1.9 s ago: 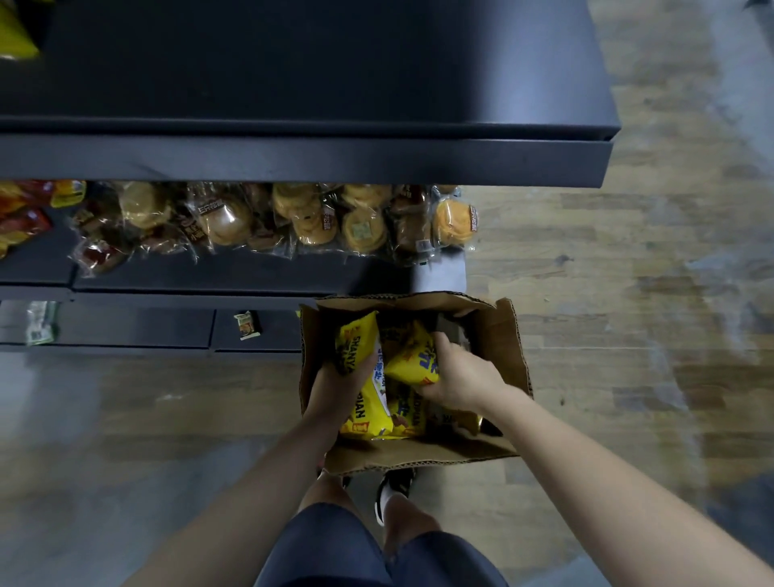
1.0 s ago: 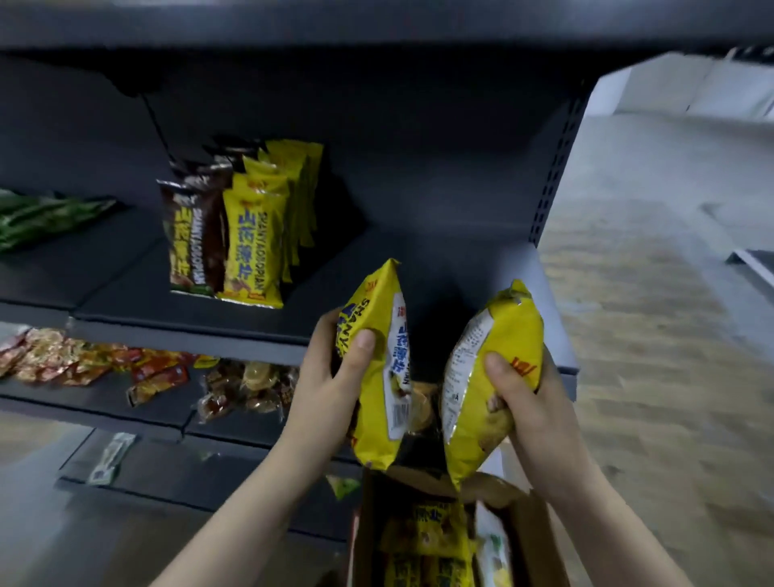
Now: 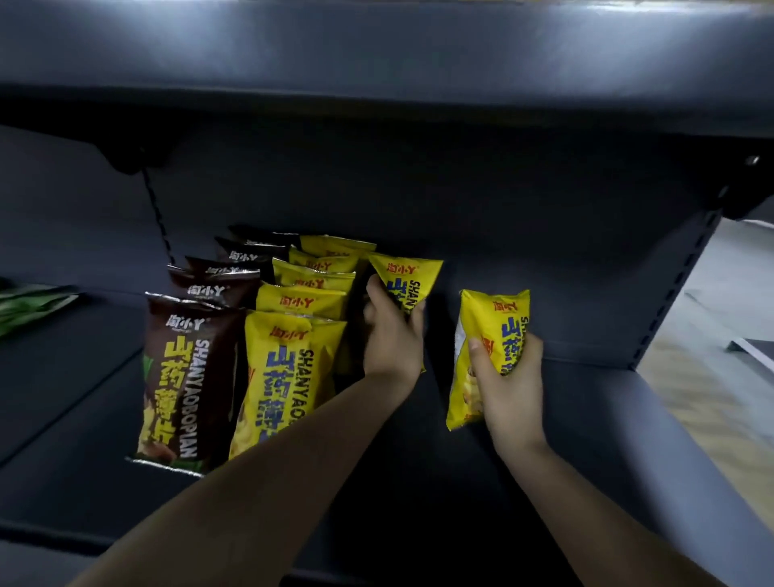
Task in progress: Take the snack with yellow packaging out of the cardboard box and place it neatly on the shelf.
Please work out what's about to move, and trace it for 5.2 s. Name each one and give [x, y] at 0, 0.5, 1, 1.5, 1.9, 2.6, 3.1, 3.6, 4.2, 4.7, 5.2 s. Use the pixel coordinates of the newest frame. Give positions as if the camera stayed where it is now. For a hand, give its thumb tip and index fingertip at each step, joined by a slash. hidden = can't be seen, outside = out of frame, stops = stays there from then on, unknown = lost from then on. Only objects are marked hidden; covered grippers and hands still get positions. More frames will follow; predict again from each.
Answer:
yellow snack bag: [404, 303] [407, 293] [409, 293] [411, 264] stops
yellow snack bag: [489, 351] [489, 356] [488, 358] [441, 344] [416, 318] [404, 315] [400, 305] [394, 319] stops
left hand: [419, 298]/[376, 274] [432, 295]/[372, 289] [434, 325]/[412, 275] [441, 303]/[440, 308] [407, 334]/[374, 305] [414, 345]/[364, 307] [448, 369]/[419, 322] outside outside outside outside
right hand: [474, 338]/[499, 330] [477, 341]/[495, 339] [477, 340]/[494, 338] [433, 348]/[440, 323] [411, 329]/[412, 321] [393, 340]/[414, 329] [465, 365]/[448, 353] outside outside outside outside

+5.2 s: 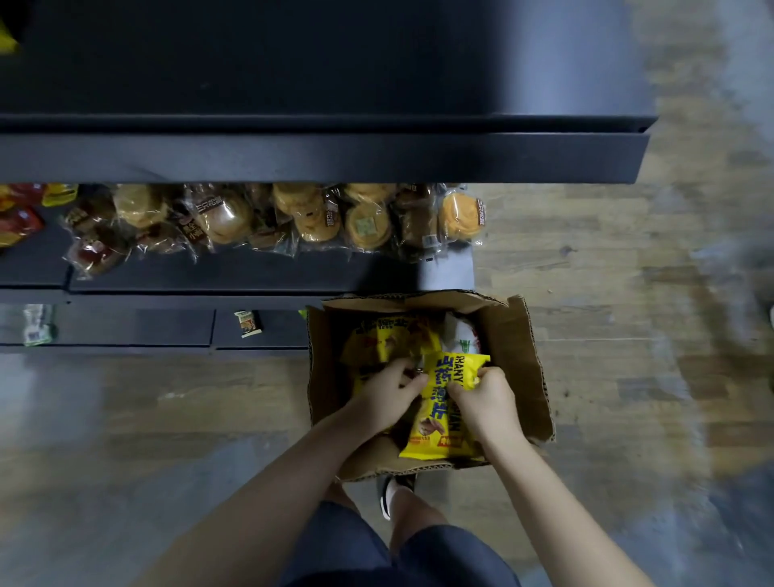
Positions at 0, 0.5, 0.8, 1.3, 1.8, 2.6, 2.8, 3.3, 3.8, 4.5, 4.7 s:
yellow snack bag: [443, 409] [387, 389] [366, 385] [372, 381] [391, 364] [387, 378] [366, 343] hidden hidden outside outside
yellow snack bag: [389, 340] [397, 342] [402, 343] [410, 345] [444, 375] [442, 378] [465, 362] [534, 239] outside outside outside
left hand: [425, 375]/[419, 367] [424, 367]/[389, 335] [391, 377]/[342, 342] [393, 372]/[345, 344] [397, 361]/[382, 328] [412, 400]/[376, 306] [384, 371]/[326, 270] [273, 398]/[58, 148] outside outside outside
right hand: [449, 379]/[473, 378] [414, 352]/[403, 337] [400, 371]/[394, 332] [402, 370]/[399, 329] [431, 376]/[432, 357] [418, 337]/[409, 322] [446, 345]/[448, 296] [489, 267]/[516, 67] outside outside outside

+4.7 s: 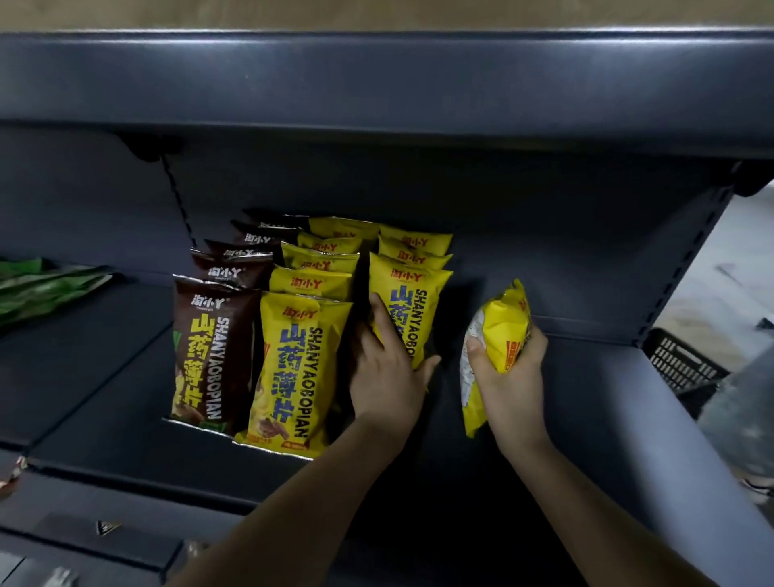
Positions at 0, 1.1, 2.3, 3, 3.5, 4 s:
yellow snack bag: [406, 309] [382, 293] [382, 293] [382, 293] [382, 293] hidden
yellow snack bag: [495, 351] [470, 333] [396, 331] [393, 321] [395, 312] [393, 381]
left hand: [442, 354]/[366, 297] [494, 346]/[464, 303] [423, 393]/[351, 328] [419, 373]/[359, 327] [410, 375]/[352, 332] [487, 544]/[453, 463]
right hand: [470, 337]/[513, 315] [453, 332]/[477, 307] [387, 353]/[408, 343] [374, 324]/[408, 320] [375, 298]/[417, 319] [536, 484]/[514, 470]

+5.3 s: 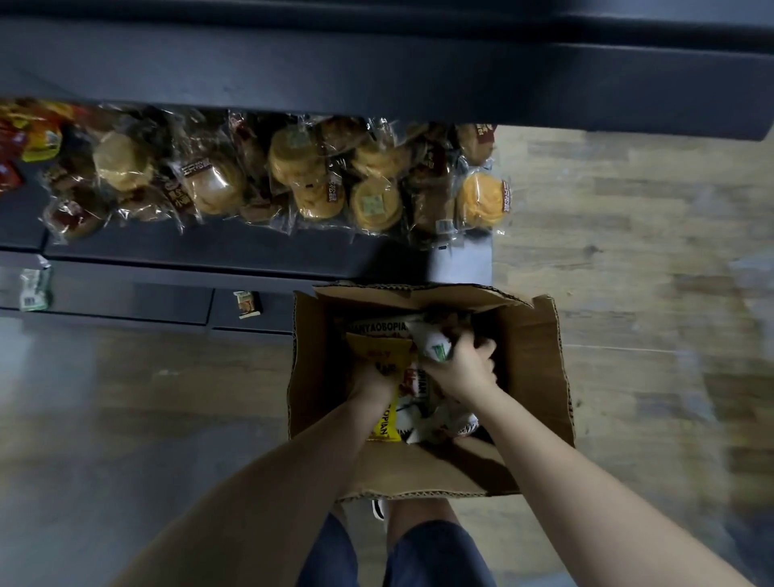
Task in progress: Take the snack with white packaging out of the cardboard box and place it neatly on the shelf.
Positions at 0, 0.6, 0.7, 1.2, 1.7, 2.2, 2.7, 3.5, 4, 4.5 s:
yellow snack bag: [382, 381] [384, 372] [385, 370] [378, 377] [297, 376] outside outside outside outside outside
white snack bag: [435, 345] [425, 346] [432, 346] [419, 390] [399, 388] hidden outside outside outside outside
left hand: [402, 364]/[372, 352] [377, 318]/[348, 321] [370, 321]/[345, 317] [349, 307]/[351, 318] [349, 500]/[300, 267] unknown
right hand: [416, 359]/[457, 335] [420, 360]/[449, 347] [425, 356]/[451, 346] [389, 358]/[403, 313] [299, 343]/[349, 252] unknown

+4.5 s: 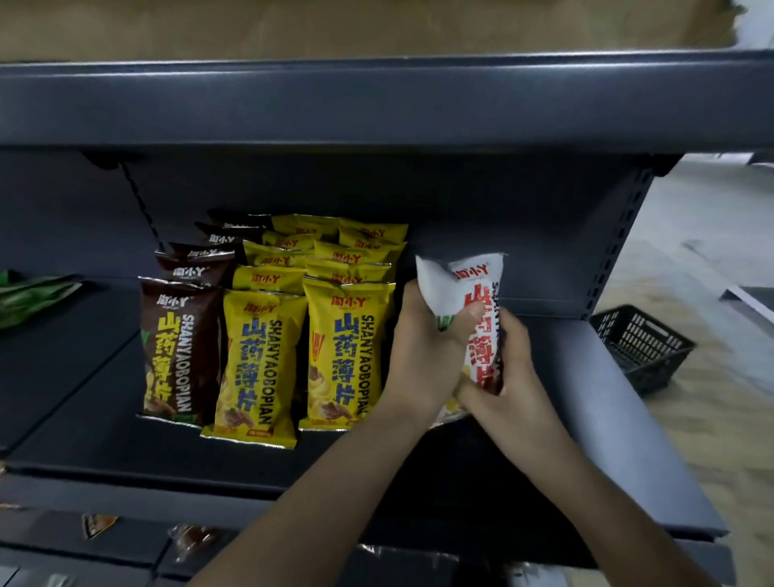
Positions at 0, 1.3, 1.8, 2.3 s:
white snack bag: [466, 327] [435, 269] [425, 288] [425, 288]
left hand: [477, 307]/[452, 282] [438, 295]/[408, 263] [522, 376]/[517, 361] outside
right hand: [437, 377]/[473, 315] [434, 297]/[440, 299] [512, 368]/[504, 357] outside

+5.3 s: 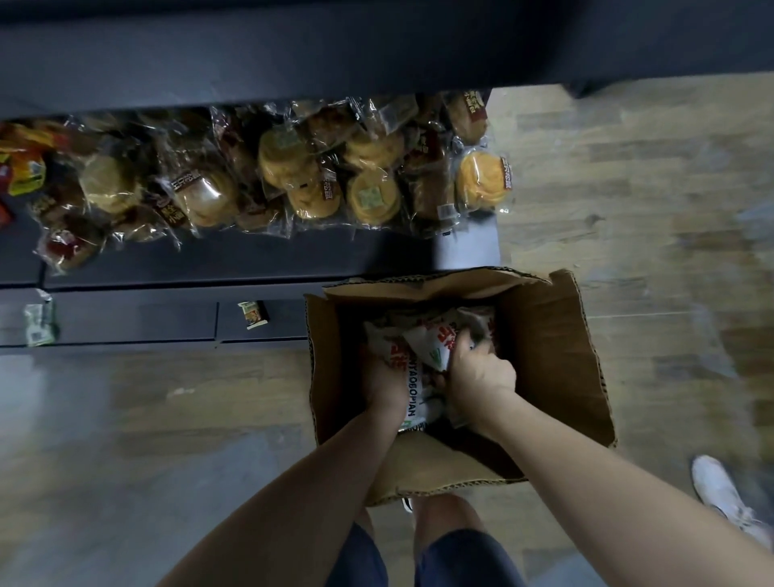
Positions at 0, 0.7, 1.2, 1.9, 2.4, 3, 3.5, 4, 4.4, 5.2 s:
white snack bag: [402, 373] [404, 351] [375, 357] hidden hidden outside outside outside outside hidden
white snack bag: [443, 345] [467, 357] hidden hidden hidden hidden hidden hidden hidden hidden
left hand: [386, 356]/[376, 342] [434, 347]/[381, 323] [426, 392]/[353, 312] unknown
right hand: [437, 376]/[469, 323] [436, 346]/[461, 323] [493, 363]/[510, 310] unknown

